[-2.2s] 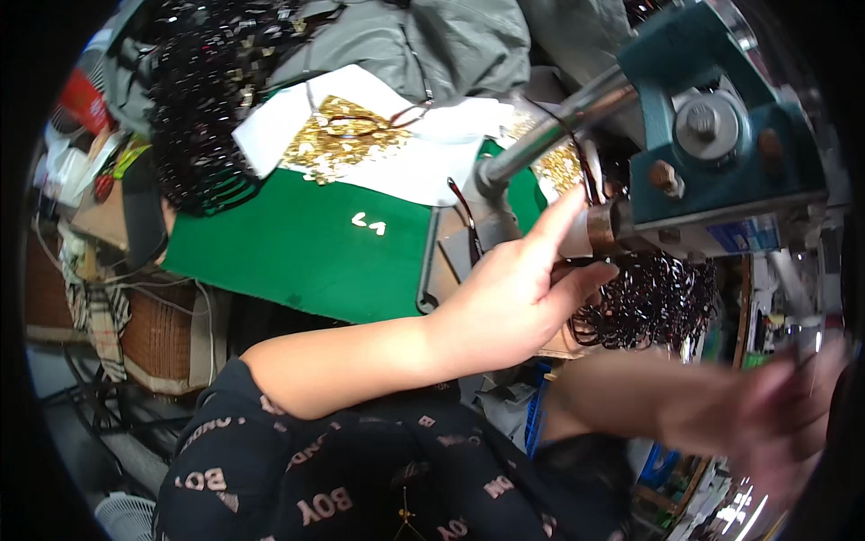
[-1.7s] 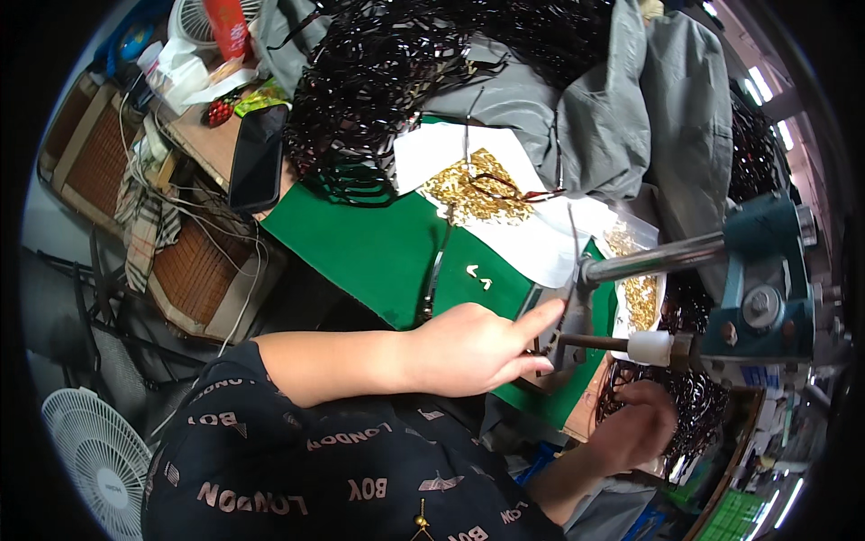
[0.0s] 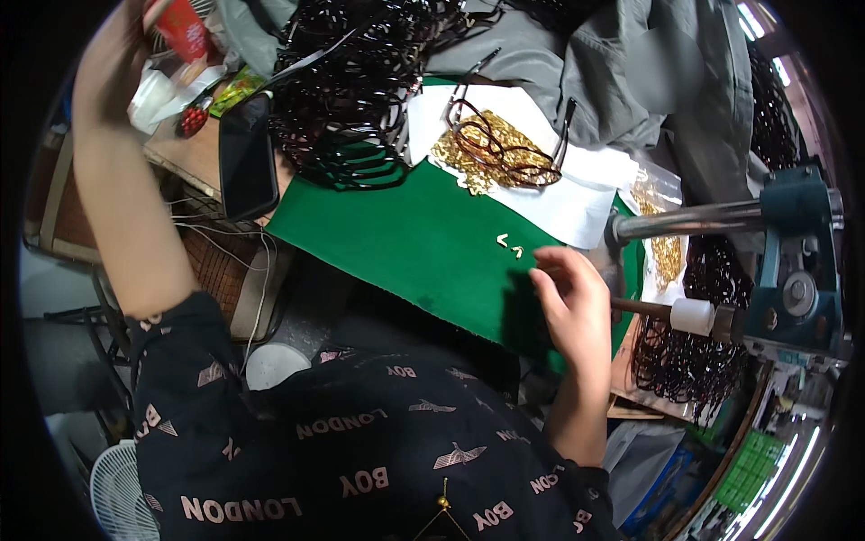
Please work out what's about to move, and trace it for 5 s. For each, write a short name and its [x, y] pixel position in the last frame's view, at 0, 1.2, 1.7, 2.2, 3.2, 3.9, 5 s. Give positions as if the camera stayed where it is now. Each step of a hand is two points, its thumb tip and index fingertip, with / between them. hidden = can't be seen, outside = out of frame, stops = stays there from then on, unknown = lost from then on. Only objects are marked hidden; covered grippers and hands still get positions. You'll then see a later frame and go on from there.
tortoiseshell eyeglass frame: [182, 88] [540, 311] [644, 327] [651, 316] [439, 266] [536, 332] [642, 316]
small gold V-shaped ornament: [518, 252] hidden [668, 330] hidden hidden hidden hidden
right hand: [536, 269]/[541, 254] [584, 367]/[608, 310] [661, 353]/[666, 330] unknown

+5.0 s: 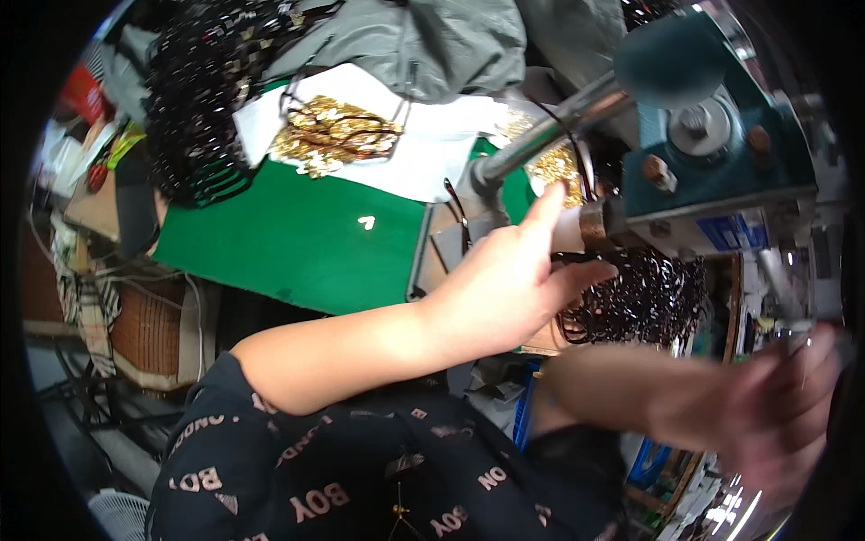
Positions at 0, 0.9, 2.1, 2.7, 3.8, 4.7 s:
tortoiseshell eyeglass frame: [520, 257] [346, 129] stops
tortoiseshell eyeglass frame: hidden hidden [222, 276] [182, 284] [449, 294] [521, 244]
press lever with red knob: [787, 291] [838, 208] hidden hidden hidden [761, 320]
left hand: [586, 277]/[589, 200] outside [241, 331]/[268, 317] [181, 344]/[215, 231] [473, 320]/[495, 237] [592, 266]/[591, 196]
right hand: [768, 498]/[734, 466] [524, 299]/[533, 279] [280, 242]/[269, 279] [369, 223]/[392, 213] [484, 361]/[475, 309] unknown

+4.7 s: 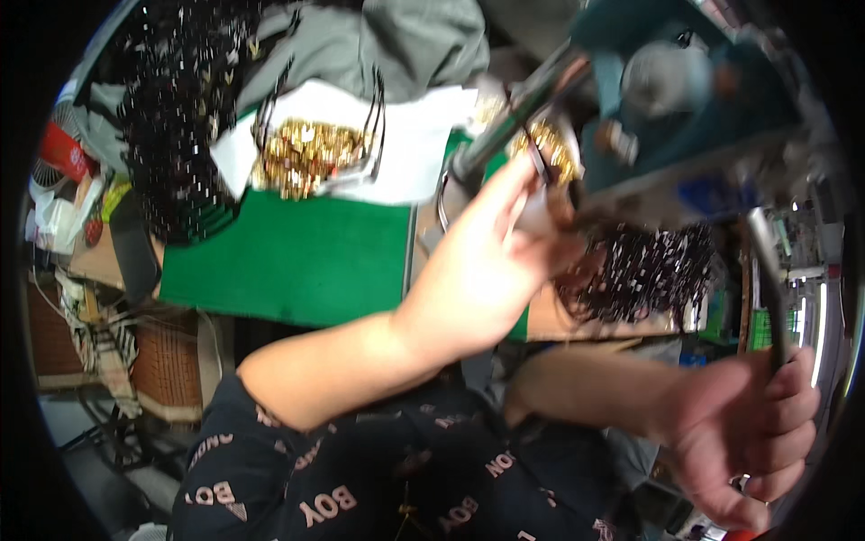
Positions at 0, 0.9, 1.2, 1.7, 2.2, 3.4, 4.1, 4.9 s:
tortoiseshell eyeglass frame: [500, 230] [301, 275] [315, 302] [402, 310] [404, 314] [500, 267] [354, 146] [329, 133]
press lever with red knob: [768, 277] [826, 219] [826, 219] hidden hidden hidden hidden hidden
left hand: [575, 243]/[567, 169] [380, 284]/[368, 228] [373, 327]/[384, 295] [449, 341]/[462, 240] [450, 359]/[478, 258] [549, 273]/[529, 166] [314, 97]/[313, 86] unknown

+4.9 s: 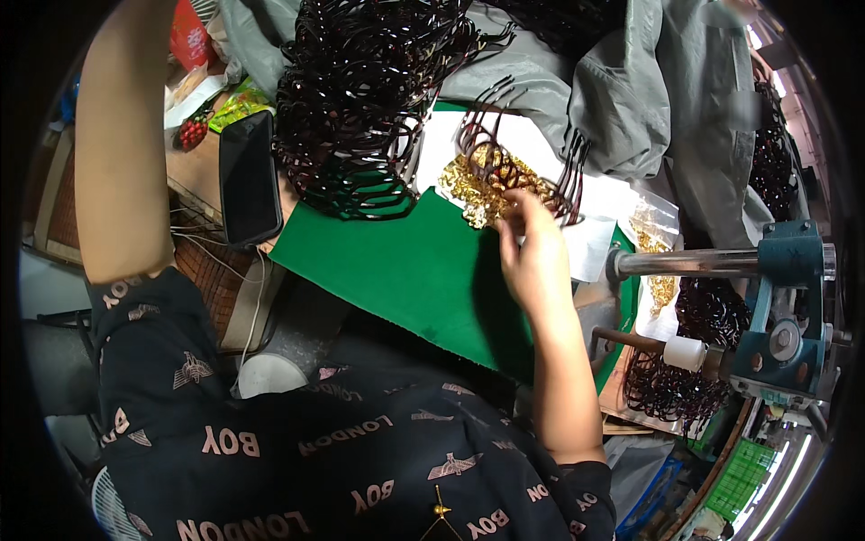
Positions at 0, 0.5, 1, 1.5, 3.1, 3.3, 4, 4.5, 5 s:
tortoiseshell eyeglass frame: hidden [283, 366] [458, 297] [522, 336] [665, 356] [662, 356] [461, 309] [461, 316] [485, 323]
press lever with red knob: hidden hidden hidden hidden [823, 402] [760, 464] [821, 405] stops
right hand: [502, 227]/[510, 206] [491, 234]/[495, 227] [548, 304]/[555, 295] [565, 363]/[580, 351] [791, 428]/[802, 437] [760, 502]/[760, 498] [651, 286]/[655, 276] [654, 283]/[655, 280] [650, 270]/[648, 267]

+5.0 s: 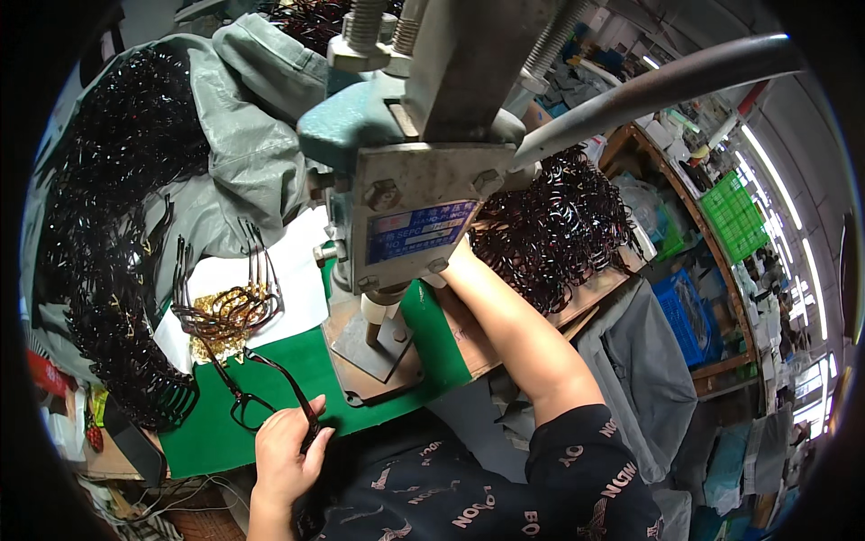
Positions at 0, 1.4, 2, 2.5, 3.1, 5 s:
tortoiseshell eyeglass frame: [273, 422] [302, 443] [311, 420] [321, 418] [333, 428] [395, 338]
left hand: [331, 434]/[321, 404] [379, 459]/[331, 384] [382, 435]/[335, 357] [389, 437]/[353, 361] [393, 435]/[343, 345] [439, 308]/[392, 246]
right hand: [411, 232]/[409, 231] [369, 439]/[375, 410] [376, 412]/[381, 402] [387, 422]/[390, 408] [380, 411]/[375, 396] unknown

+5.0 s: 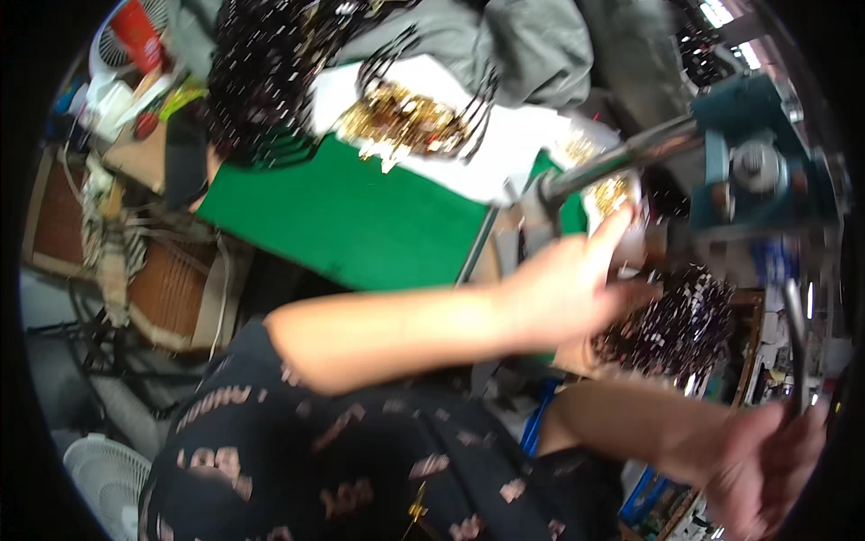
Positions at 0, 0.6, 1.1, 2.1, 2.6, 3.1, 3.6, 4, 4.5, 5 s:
tortoiseshell eyeglass frame: [574, 277] [463, 173] [396, 6] hidden hidden hidden hidden hidden hidden hidden
tortoiseshell eyeglass frame: hidden hidden hidden hidden hidden hidden [313, 155] [310, 147] [348, 173] [392, 203]
small gold V-shaped ornament: hidden hidden hidden hidden hidden hidden hidden [389, 160] [420, 184] [453, 211]
left hand: [636, 291]/[639, 210] [481, 170]/[494, 133] outside outside unknown

